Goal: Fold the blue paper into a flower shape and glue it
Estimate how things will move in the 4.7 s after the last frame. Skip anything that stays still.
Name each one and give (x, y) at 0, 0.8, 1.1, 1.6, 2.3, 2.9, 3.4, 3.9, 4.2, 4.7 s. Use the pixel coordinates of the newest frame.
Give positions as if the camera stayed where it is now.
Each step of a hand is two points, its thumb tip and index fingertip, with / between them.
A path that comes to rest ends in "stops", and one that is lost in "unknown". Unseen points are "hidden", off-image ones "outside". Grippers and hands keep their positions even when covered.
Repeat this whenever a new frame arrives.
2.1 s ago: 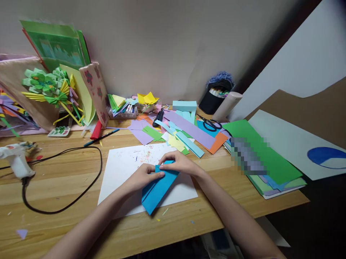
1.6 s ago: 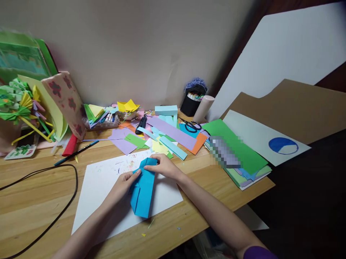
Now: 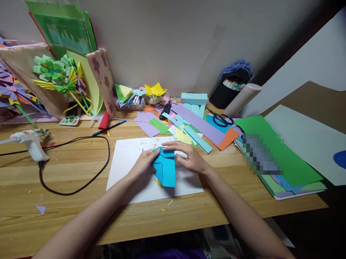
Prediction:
left hand: (162, 149)/(161, 159) (166, 151)/(164, 158) (168, 158)/(164, 159) (168, 159)/(162, 160) (168, 160)/(165, 154) (173, 159)/(164, 154) (174, 159)/(164, 155) (174, 160)/(165, 156) (172, 158)/(162, 154) (171, 155)/(161, 153)
right hand: (176, 155)/(163, 150) (169, 151)/(170, 153) (168, 155)/(170, 156) (167, 157)/(170, 159) (204, 143)/(201, 138) (289, 168)/(280, 161) (285, 169)/(275, 168) (285, 169)/(274, 168) (284, 169)/(273, 167) (282, 169)/(272, 167)

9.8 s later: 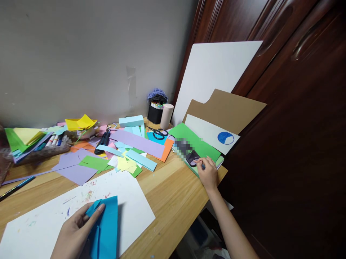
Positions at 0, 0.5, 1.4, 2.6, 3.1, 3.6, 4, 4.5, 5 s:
folded blue paper: (104, 226) (103, 228) hidden (104, 225) (104, 228) (104, 229) (103, 229) (105, 228) (102, 234)
right hand: (200, 162)/(196, 164) (201, 161)/(197, 164) (202, 162)/(198, 163) (203, 161)/(199, 159) (198, 160)/(198, 155) (197, 160)/(196, 155) (202, 160)/(197, 158) (184, 160)/(179, 159) (97, 203)/(106, 203)

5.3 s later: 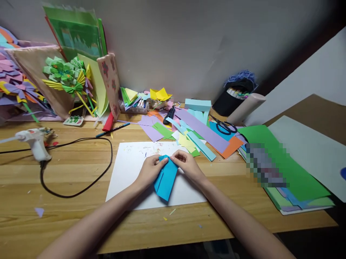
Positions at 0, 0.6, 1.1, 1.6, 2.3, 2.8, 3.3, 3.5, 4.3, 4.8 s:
folded blue paper: (165, 178) (163, 178) (164, 179) (169, 164) (172, 151) (182, 156) (171, 162) (170, 159) (172, 156) (173, 155)
left hand: (169, 158)/(166, 166) (169, 160)/(167, 166) (171, 161)/(169, 164) (167, 155)/(167, 147) (169, 158)/(173, 160) (165, 151)/(172, 155) (170, 161)/(167, 169) (170, 160)/(168, 166) (173, 163)/(174, 164) (173, 162)/(175, 163)
right hand: (171, 157)/(173, 160) (171, 160)/(173, 164) (173, 161)/(172, 167) (179, 157)/(179, 166) (183, 157)/(182, 146) (184, 158)/(181, 156) (176, 170)/(166, 167) (174, 172)/(167, 171) (175, 160)/(175, 160) (174, 158)/(178, 157)

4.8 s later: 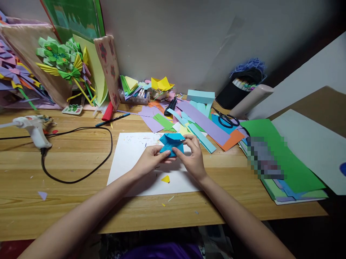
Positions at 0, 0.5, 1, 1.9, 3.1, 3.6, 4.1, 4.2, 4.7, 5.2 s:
left hand: (173, 152)/(174, 153) (171, 150)/(171, 154) (171, 150)/(172, 153) (166, 144)/(166, 154) (172, 150)/(174, 152) (172, 149)/(172, 151) (171, 148)/(174, 151) (172, 149)/(174, 152) stops
right hand: (174, 148)/(178, 147) (173, 157)/(167, 157) (169, 152)/(172, 150) (169, 161)/(168, 160) (170, 150)/(170, 150) (172, 148)/(170, 152) (173, 147)/(172, 152) (173, 147)/(173, 152) (174, 146)/(177, 151) (171, 149)/(180, 154)

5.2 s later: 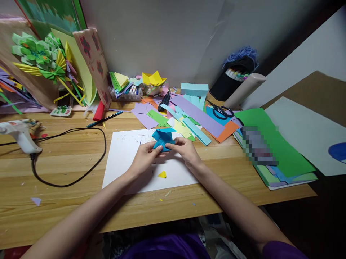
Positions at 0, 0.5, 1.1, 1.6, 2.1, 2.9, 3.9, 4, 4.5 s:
folded blue paper: (163, 140) (163, 140) (164, 142) (165, 142) (170, 135) (166, 139) (159, 141) (160, 141) (157, 141)
left hand: (167, 146)/(166, 149) (166, 146)/(165, 149) (167, 147)/(166, 149) (167, 147)/(166, 148) (164, 144)/(168, 149) (165, 146)/(164, 148) (160, 146)/(159, 153) (160, 146)/(159, 154) (165, 145)/(164, 152)
right hand: (166, 145)/(175, 149) (165, 145)/(174, 144) (166, 145)/(166, 142) (167, 144)/(165, 143) (171, 139)/(171, 139) (168, 143)/(166, 140) (160, 152)/(162, 151) (161, 152)/(162, 153) (165, 149)/(168, 155)

